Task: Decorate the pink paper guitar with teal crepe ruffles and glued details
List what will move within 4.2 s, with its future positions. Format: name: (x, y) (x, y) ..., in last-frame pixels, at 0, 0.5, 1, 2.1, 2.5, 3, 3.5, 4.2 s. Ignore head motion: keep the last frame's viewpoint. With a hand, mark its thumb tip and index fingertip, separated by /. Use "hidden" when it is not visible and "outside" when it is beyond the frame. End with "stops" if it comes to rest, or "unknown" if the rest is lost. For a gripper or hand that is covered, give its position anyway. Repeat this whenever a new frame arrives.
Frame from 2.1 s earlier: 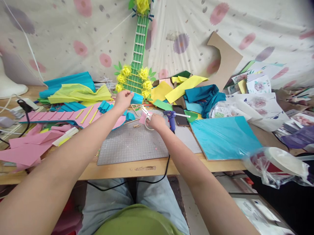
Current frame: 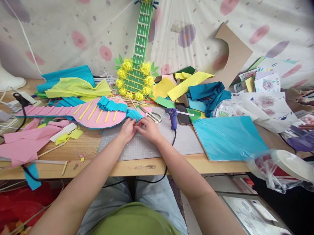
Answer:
purple hot glue gun: (173, 116) (173, 116) (173, 116) (172, 116) (174, 112) (158, 122) stops
thin wooden stick: hidden hidden (142, 118) (135, 117) (136, 118) (136, 122) stops
left hand: (138, 119)/(137, 118) (138, 117)/(139, 120) (144, 126)/(144, 119) (138, 118)/(139, 116) (139, 119)/(140, 118) (137, 118)/(137, 120) (138, 118)/(137, 121) (139, 119)/(137, 122)
right hand: (137, 126)/(138, 127) (142, 123)/(142, 123) (143, 122)/(144, 124) (170, 118)/(176, 120) (167, 115)/(167, 115) (154, 126)/(157, 129) stops

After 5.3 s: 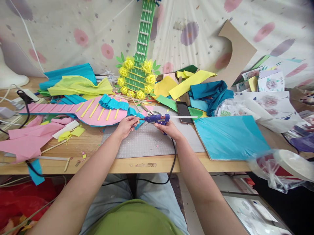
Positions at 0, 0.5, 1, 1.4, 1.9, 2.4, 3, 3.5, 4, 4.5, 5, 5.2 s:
teal crepe paper strip: (140, 119) (140, 119) (140, 119) (140, 119) (140, 119) (140, 119) (140, 119) (140, 119) (140, 119) (140, 119) (142, 113) (151, 108)
purple hot glue gun: (158, 119) (158, 121) (160, 119) (167, 114) (170, 114) (174, 112) stops
thin wooden stick: (139, 119) (139, 120) (140, 119) (139, 120) (139, 121) (138, 121) (139, 119) (138, 120) (152, 114) (150, 114) (149, 113) hidden
left hand: (140, 118)/(139, 121) (140, 117)/(140, 120) (140, 118)/(140, 121) (141, 119)/(141, 120) (141, 119)/(142, 118) (142, 118)/(141, 118) (139, 115)/(138, 116) (138, 116)/(137, 115) (139, 121)/(139, 116) (138, 121)/(136, 112) (143, 117)/(139, 106) (145, 115)/(143, 114)
right hand: (154, 124)/(160, 127) (154, 127)/(158, 126) (155, 124)/(158, 125) (161, 116)/(162, 120) (165, 115)/(168, 118) (169, 115)/(176, 114) (144, 119)/(145, 121) (139, 120)/(140, 122) (153, 115)/(153, 116) (152, 115)/(152, 117) (150, 115)/(149, 116) (153, 113)/(152, 114)

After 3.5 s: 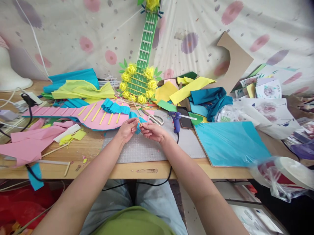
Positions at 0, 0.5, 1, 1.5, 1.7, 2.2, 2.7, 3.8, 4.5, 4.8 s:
teal crepe paper strip: (141, 122) (141, 122) (141, 124) (145, 118) (153, 114) (148, 117) (145, 118) (140, 119) stops
thin wooden stick: (140, 124) (154, 118) (152, 119) (150, 118) hidden hidden hidden hidden hidden hidden
left hand: (140, 120)/(139, 120) (141, 126)/(140, 121) (140, 125)/(138, 116) (145, 122)/(141, 110) (146, 120)/(145, 118) (146, 119)/(143, 120) (142, 120)/(141, 121) stops
right hand: (141, 125)/(141, 126) (154, 119)/(155, 120) (154, 120)/(153, 121) (151, 120)/(151, 121) (154, 118)/(153, 118) (153, 118)/(153, 119) (144, 124)/(144, 127) (147, 123)/(148, 126) (142, 124)/(145, 127) (142, 124)/(145, 126)

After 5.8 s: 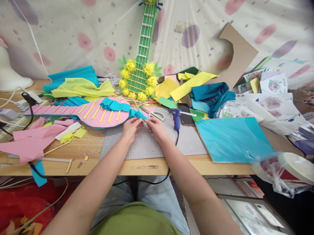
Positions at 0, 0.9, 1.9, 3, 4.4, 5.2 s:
teal crepe paper strip: (141, 116) (142, 115) (142, 116) (138, 115) (151, 127) (148, 127)
left hand: (143, 118)/(141, 118) (143, 118)/(138, 119) (144, 120)/(142, 119) (140, 118)/(138, 117) (149, 126)/(151, 125) (147, 123)/(148, 123)
right hand: (145, 120)/(148, 124) (143, 122)/(145, 126) (142, 123)/(143, 126) (152, 121)/(150, 121) (147, 122)/(149, 123) (148, 124)/(145, 124)

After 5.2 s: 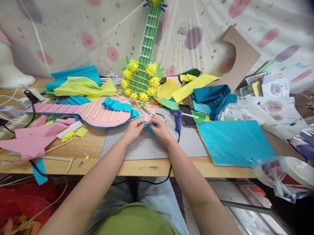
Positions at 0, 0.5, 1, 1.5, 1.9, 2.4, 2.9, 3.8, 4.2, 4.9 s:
white-handled scissors: (156, 116) (156, 116) (153, 114) (163, 123) (163, 126) (163, 125) (165, 127) (161, 125) stops
teal crepe paper strip: (150, 128) (153, 126) (144, 119) (141, 115) (143, 118) (145, 119) (144, 119) (147, 123) stops
left hand: (148, 124)/(150, 123) (148, 123)/(149, 124) (139, 119)/(139, 118) (136, 116)/(134, 116) (137, 117)/(136, 117) (138, 119)/(138, 119) (139, 118)/(138, 119) (143, 121)/(143, 121) (143, 121)/(144, 121) (145, 123)/(145, 123)
right hand: (150, 125)/(146, 124) (155, 118)/(154, 119) (153, 118)/(155, 117) (156, 124)/(159, 122) (161, 130)/(160, 132) (163, 131)/(168, 132) (164, 130)/(168, 135) (161, 130)/(162, 131) (159, 129)/(164, 131) (157, 130)/(163, 131)

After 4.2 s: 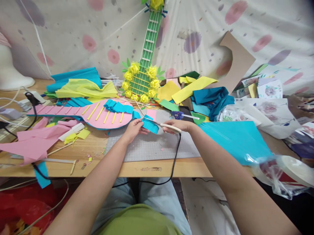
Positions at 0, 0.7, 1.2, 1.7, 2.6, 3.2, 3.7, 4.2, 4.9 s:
white-handled scissors: (163, 125) (163, 126) (162, 126) (157, 112) (160, 116) stops
right hand: (162, 130)/(165, 132) (160, 131)/(165, 132) (160, 130)/(164, 132) (158, 116)/(161, 113) (154, 108)/(156, 113) (150, 120)/(151, 122) (145, 119)/(142, 115) (145, 121)/(143, 121) (146, 120)/(145, 120)

